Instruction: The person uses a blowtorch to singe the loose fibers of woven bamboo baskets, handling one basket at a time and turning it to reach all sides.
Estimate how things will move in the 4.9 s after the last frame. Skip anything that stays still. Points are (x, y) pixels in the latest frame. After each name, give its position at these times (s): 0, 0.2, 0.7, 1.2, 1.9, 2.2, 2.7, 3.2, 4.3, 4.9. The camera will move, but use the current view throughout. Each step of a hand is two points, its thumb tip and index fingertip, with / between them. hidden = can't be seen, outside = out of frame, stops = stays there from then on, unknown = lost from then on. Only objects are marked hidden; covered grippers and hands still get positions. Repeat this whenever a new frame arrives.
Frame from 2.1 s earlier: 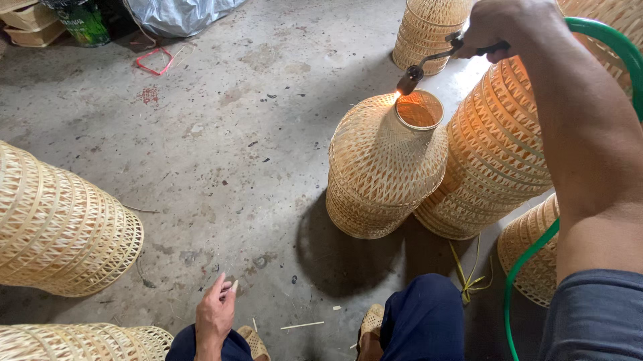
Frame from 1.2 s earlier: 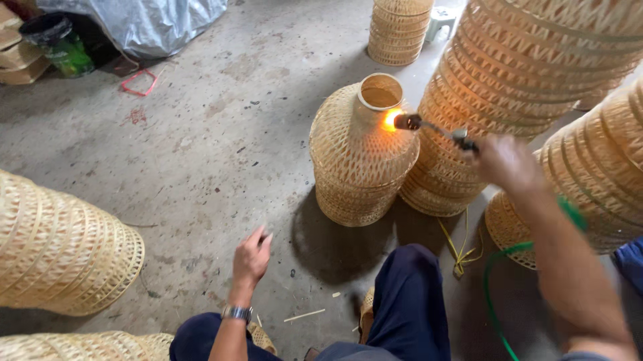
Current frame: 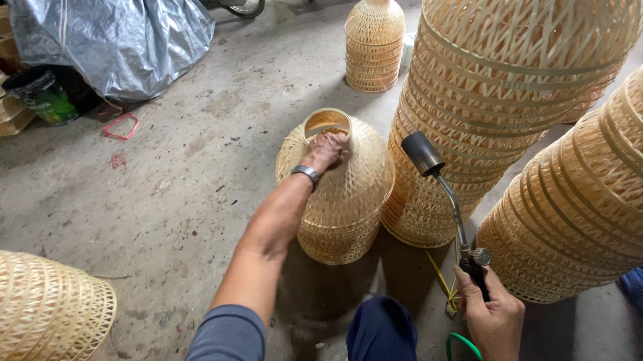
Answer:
gas blowtorch with green hose: (456, 213) (450, 214) (295, 258) (281, 284) (272, 292) (272, 283) (277, 273) (255, 304) (274, 276) (269, 281)
funnel-shaped woven bamboo basket: (336, 168) (316, 136) (158, 185) (115, 257) (111, 264) (110, 258) (111, 265) (106, 263) (99, 264) (92, 259)
left hand: (338, 145)/(337, 145) (302, 131)/(295, 137) (140, 236)/(150, 244) (57, 304)/(78, 292) (54, 320)/(64, 308) (45, 322)/(65, 308) (36, 324)/(56, 305) (37, 328)/(41, 314) (61, 315)/(65, 300) (23, 332)/(36, 308)
right hand: (461, 271)/(464, 266) (455, 272)/(459, 266) (334, 312)/(336, 285) (307, 324)/(309, 302) (304, 326)/(305, 310) (307, 323)/(306, 310) (306, 315)/(309, 303) (291, 338)/(289, 321) (305, 322)/(303, 306) (301, 324)/(300, 311)

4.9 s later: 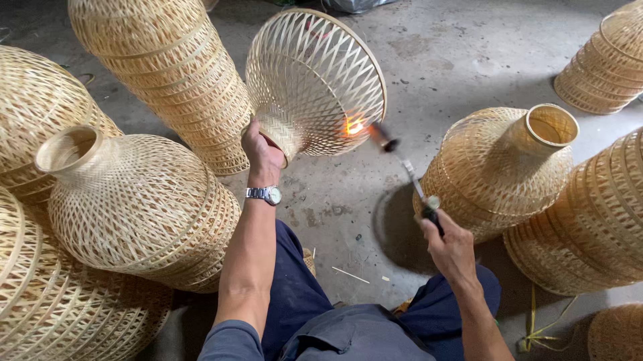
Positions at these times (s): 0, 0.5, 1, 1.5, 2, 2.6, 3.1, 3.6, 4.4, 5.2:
gas blowtorch with green hose: (414, 178) (399, 182) (415, 176) (393, 181) (412, 171) (412, 172) (411, 170) (437, 175) (478, 173) (413, 161)
funnel-shaped woven bamboo basket: (308, 92) (305, 89) (310, 87) (304, 81) (300, 82) (301, 85) (303, 87) (297, 77) (251, 41) (290, 79)
left hand: (253, 116)/(258, 109) (261, 118)/(267, 108) (257, 114)/(264, 131) (253, 113)/(255, 109) (251, 115)/(259, 108) (257, 113)/(256, 103) (254, 113)/(262, 111) (231, 106)/(239, 101) (224, 96)/(217, 89) (239, 125)/(245, 112)
right hand: (422, 223)/(423, 216) (419, 221)/(419, 217) (425, 216)/(425, 208) (409, 224)/(413, 216) (430, 210)/(430, 206) (431, 210)/(433, 202) (429, 209)/(433, 202) (448, 219)/(453, 205) (481, 224)/(476, 220) (431, 210)/(439, 192)

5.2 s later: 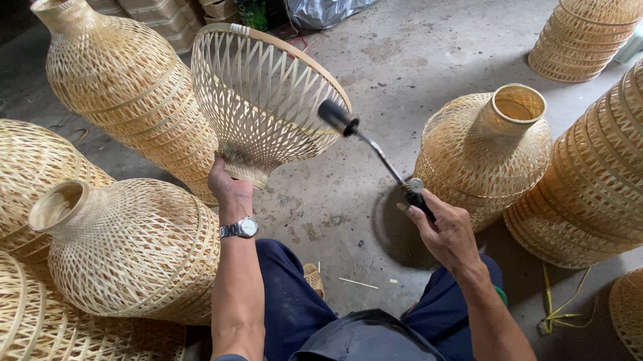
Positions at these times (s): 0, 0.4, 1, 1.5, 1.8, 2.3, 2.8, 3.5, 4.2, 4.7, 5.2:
gas blowtorch with green hose: (387, 163) (400, 162) (404, 172) (383, 188) (386, 186) (382, 183) (383, 176) (386, 168) (383, 178) (380, 171) (377, 173)
funnel-shaped woven bamboo basket: (261, 103) (238, 87) (233, 89) (243, 83) (252, 86) (260, 88) (260, 89) (271, 95) (274, 95) (279, 99) (279, 119)
left hand: (219, 154)/(224, 142) (197, 150)/(204, 137) (174, 140)/(181, 129) (188, 141)/(191, 127) (199, 142)/(197, 133) (210, 137)/(215, 129) (219, 140)/(221, 135) (232, 144)/(234, 140) (222, 142)/(225, 131) (249, 139)/(255, 133) (248, 145)/(258, 149)
right hand: (412, 208)/(417, 189) (418, 213)/(422, 196) (424, 223)/(425, 206) (411, 229)/(412, 210) (412, 229)/(414, 212) (410, 223)/(412, 211) (399, 221)/(404, 210) (405, 217)/(405, 205) (416, 219)/(415, 205) (403, 217)/(406, 205) (402, 222)/(405, 206)

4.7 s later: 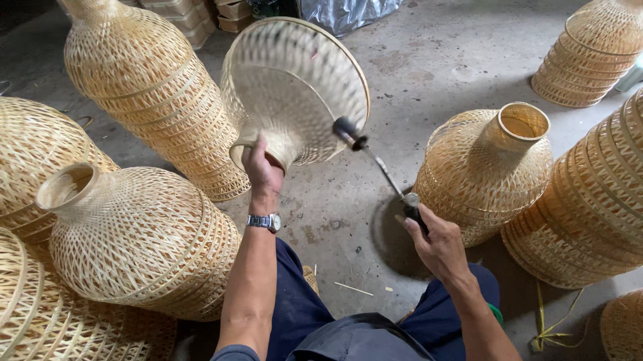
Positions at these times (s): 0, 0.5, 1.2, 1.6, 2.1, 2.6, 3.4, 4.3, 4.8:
gas blowtorch with green hose: (387, 174) (383, 176) (411, 175) (424, 199) (417, 190) (398, 182) (402, 158) (403, 173) (403, 146)
funnel-shaped woven bamboo basket: (291, 97) (291, 117) (282, 105) (283, 106) (291, 122) (282, 124) (277, 116) (250, 85) (263, 91)
left hand: (259, 135)/(265, 129) (258, 141)/(267, 145) (270, 163)/(275, 164) (247, 166)/(243, 155) (238, 160)/(245, 156) (247, 164)/(247, 155) (254, 162)/(259, 168) (250, 154)/(244, 153) (265, 157)/(259, 156)
right hand: (407, 220)/(410, 210) (405, 226)/(409, 210) (426, 224)/(426, 206) (447, 248)/(444, 247) (436, 241)/(435, 228) (422, 226)/(424, 212) (424, 202)/(429, 186) (437, 213)/(436, 197) (428, 196)/(430, 185)

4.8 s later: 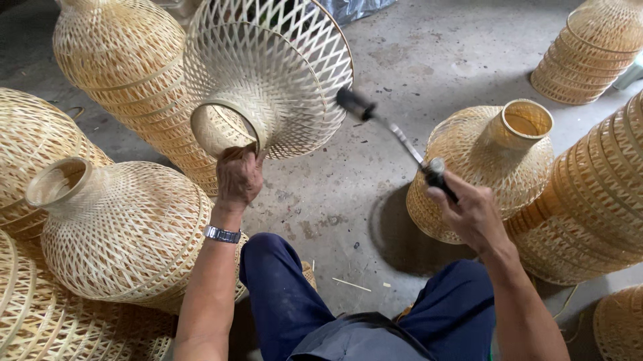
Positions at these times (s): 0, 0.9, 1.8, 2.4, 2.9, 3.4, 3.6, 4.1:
gas blowtorch with green hose: (405, 141) (408, 139) (383, 132) (440, 89) (472, 106) (432, 101) (442, 126) (448, 160)
funnel-shaped woven bamboo basket: (262, 82) (263, 86) (277, 95) (285, 109) (284, 142) (301, 153) (284, 138) (259, 115)
left hand: (264, 150)/(258, 149) (255, 160)/(263, 151) (270, 173)/(269, 169) (266, 183)/(262, 182) (216, 174)/(224, 166) (228, 185)/(233, 178) (222, 185)/(232, 175) (214, 170)/(219, 157)
right hand: (429, 192)/(432, 181) (434, 182)/(437, 170) (424, 167)/(426, 157) (485, 124)/(491, 119) (531, 148)/(532, 152) (471, 130)/(478, 135) (481, 153)/(487, 155) (493, 189)/(498, 191)

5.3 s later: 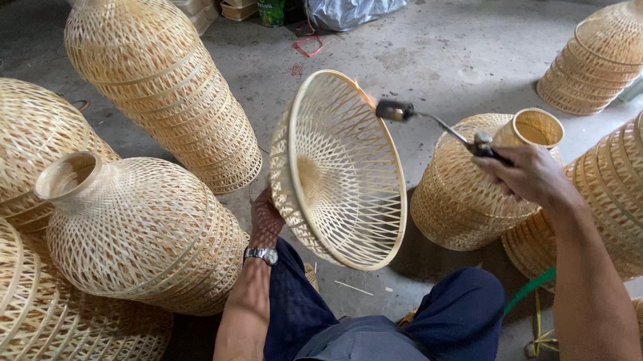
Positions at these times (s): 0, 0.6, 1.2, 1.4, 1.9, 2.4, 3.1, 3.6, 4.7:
gas blowtorch with green hose: (449, 129) (460, 113) (458, 121) (462, 123) (383, 155) (398, 155) (422, 174) (406, 179) (391, 135)
funnel-shaped woven bamboo basket: (335, 172) (346, 188) (390, 209) (388, 204) (364, 172) (347, 161) (298, 129) (307, 103) (378, 94)
left hand: (271, 191)/(279, 184) (309, 200)/(331, 196) (292, 215)/(324, 214) (307, 217)/(318, 207) (291, 192)/(277, 167) (281, 189)/(266, 168) (256, 181)/(230, 162) (246, 152)/(214, 123) (281, 138)/(266, 103)
right hand: (481, 163)/(484, 170) (458, 161)/(466, 180) (465, 172)/(477, 181) (467, 172)/(481, 180) (406, 197)/(416, 188) (414, 195)/(428, 192) (447, 216)/(461, 211) (438, 220)/(446, 211) (420, 177)/(428, 167)

